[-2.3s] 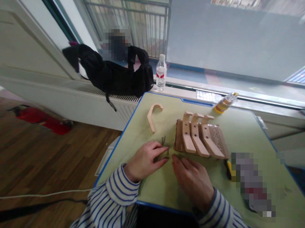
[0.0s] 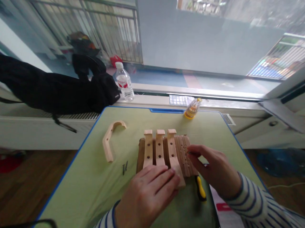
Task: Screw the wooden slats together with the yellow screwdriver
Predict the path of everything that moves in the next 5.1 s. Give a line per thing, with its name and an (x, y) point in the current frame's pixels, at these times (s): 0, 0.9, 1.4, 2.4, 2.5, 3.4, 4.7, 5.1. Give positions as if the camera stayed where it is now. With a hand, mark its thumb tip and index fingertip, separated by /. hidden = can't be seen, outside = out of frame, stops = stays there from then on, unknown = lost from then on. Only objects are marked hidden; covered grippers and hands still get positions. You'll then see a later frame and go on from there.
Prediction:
small dark metal screw: (188, 153) (171, 153) (171, 153) (171, 153) hidden hidden (171, 154) (171, 154)
left hand: (176, 189)/(183, 180) (169, 182)/(176, 176) (169, 183)/(176, 178) (169, 181)/(177, 176) (169, 183)/(178, 176) (169, 184)/(176, 177) (167, 180)/(177, 176) (167, 181)/(176, 177)
right hand: (193, 157)/(188, 153) (176, 157)/(170, 156) (173, 159)/(168, 158) (174, 157)/(169, 154) (174, 158)/(169, 155) (173, 158)/(173, 161) (173, 156)/(170, 156) (174, 158)/(173, 162)

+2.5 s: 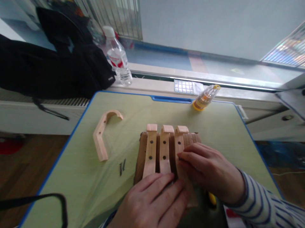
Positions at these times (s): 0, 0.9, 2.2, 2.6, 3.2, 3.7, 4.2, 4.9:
left hand: (182, 210)/(193, 195) (181, 208)/(189, 195) (180, 206)/(191, 195) (179, 206)/(190, 195) (181, 206)/(191, 193) (181, 209)/(192, 196) (187, 211)/(191, 194) (168, 185)/(174, 166)
right hand: (185, 165)/(178, 160) (182, 164)/(182, 167) (184, 162)/(178, 160) (185, 164)/(183, 169) (183, 165)/(181, 167) (183, 162)/(179, 160) (208, 172)/(200, 160) (226, 224)/(223, 209)

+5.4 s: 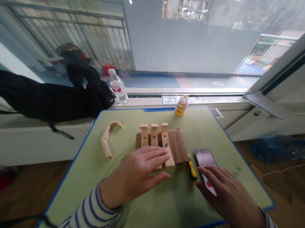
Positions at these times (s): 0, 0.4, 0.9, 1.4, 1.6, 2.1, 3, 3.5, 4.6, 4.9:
yellow and black screwdriver: (191, 168) (191, 168) (189, 166) (193, 167) (208, 170) (201, 139) (173, 133) stops
left hand: (166, 174)/(172, 158) (169, 172)/(175, 161) (169, 173)/(173, 159) (169, 173)/(172, 158) (168, 172)/(172, 158) (169, 171)/(172, 157) (168, 168)/(171, 161) stops
right hand: (201, 186)/(196, 172) (193, 177)/(189, 166) (189, 174)/(190, 165) (195, 175)/(196, 174) (210, 178)/(211, 177) (198, 142)/(199, 136) (173, 138)/(173, 134) (172, 138)/(172, 133) (167, 137)/(169, 133) (167, 136)/(172, 134)

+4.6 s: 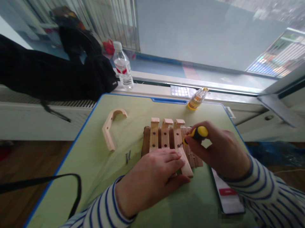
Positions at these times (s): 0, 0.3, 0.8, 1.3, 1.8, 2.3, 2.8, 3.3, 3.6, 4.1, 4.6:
left hand: (190, 179)/(191, 168) (190, 179)/(190, 168) (190, 179)/(188, 171) (190, 178)/(190, 171) (189, 179)/(189, 173) (189, 178)/(188, 171) (190, 179)/(189, 172) (190, 180)/(186, 177) (189, 180)/(186, 175) (189, 180)/(188, 172) (189, 180)/(186, 175)
right hand: (190, 139)/(192, 134) (189, 138)/(196, 136) (188, 138)/(195, 134) (189, 140)/(191, 122) (189, 141)/(188, 116) (189, 139)/(192, 120) (188, 141)/(194, 123) (186, 143)/(190, 119) (189, 145)/(187, 120) (188, 143)/(192, 121) (187, 144)/(190, 122)

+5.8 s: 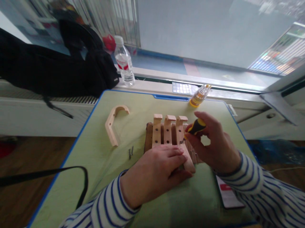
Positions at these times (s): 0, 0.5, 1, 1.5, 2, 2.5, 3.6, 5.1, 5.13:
right hand: (189, 139)/(195, 113) (191, 138)/(199, 113) (188, 141)/(189, 115) (189, 140)/(190, 115) (191, 140)/(198, 115) (191, 144)/(196, 120) (191, 141)/(195, 115) stops

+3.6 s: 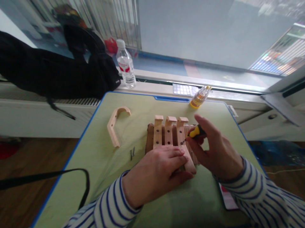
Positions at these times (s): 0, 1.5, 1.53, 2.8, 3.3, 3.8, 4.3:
right hand: (193, 141)/(197, 116) (191, 139)/(197, 116) (191, 139)/(197, 116) (191, 142)/(197, 119) (190, 141)/(203, 118) (193, 145)/(198, 119) (191, 141)/(199, 118)

